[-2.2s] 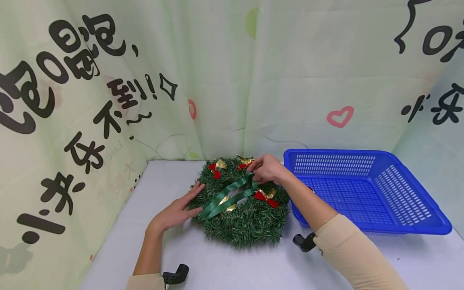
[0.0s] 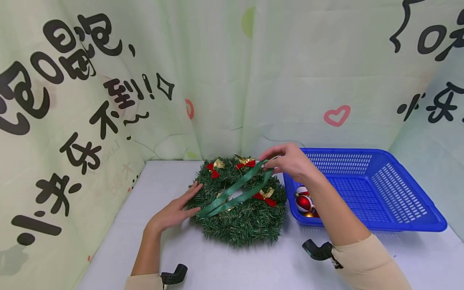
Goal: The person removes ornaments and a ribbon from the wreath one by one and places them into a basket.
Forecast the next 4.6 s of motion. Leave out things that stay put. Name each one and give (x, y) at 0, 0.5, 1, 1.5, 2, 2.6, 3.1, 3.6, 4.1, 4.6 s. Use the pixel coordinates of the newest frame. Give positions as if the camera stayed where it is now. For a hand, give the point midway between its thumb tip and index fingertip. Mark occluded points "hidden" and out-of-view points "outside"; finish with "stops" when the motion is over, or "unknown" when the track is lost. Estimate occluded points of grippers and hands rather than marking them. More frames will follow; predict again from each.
green satin ribbon: (236, 190) (244, 189) (252, 178) (266, 179) (281, 176) (299, 172) (318, 162) (340, 163) (335, 172) (329, 178)
right hand: (267, 162) (276, 157) (286, 151) (299, 144) (313, 140) (334, 131) (361, 121) (370, 123) (356, 133) (339, 145)

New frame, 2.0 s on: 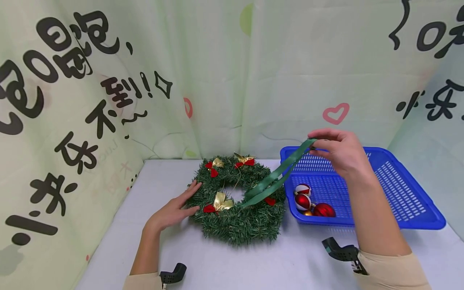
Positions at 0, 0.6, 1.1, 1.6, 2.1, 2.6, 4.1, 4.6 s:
green satin ribbon: (280, 175) (298, 170) (317, 161) (339, 162) (334, 170) (329, 176) (320, 201) (320, 201)
right hand: (312, 138) (333, 129) (360, 120) (370, 122) (355, 131) (338, 143) (312, 179) unknown

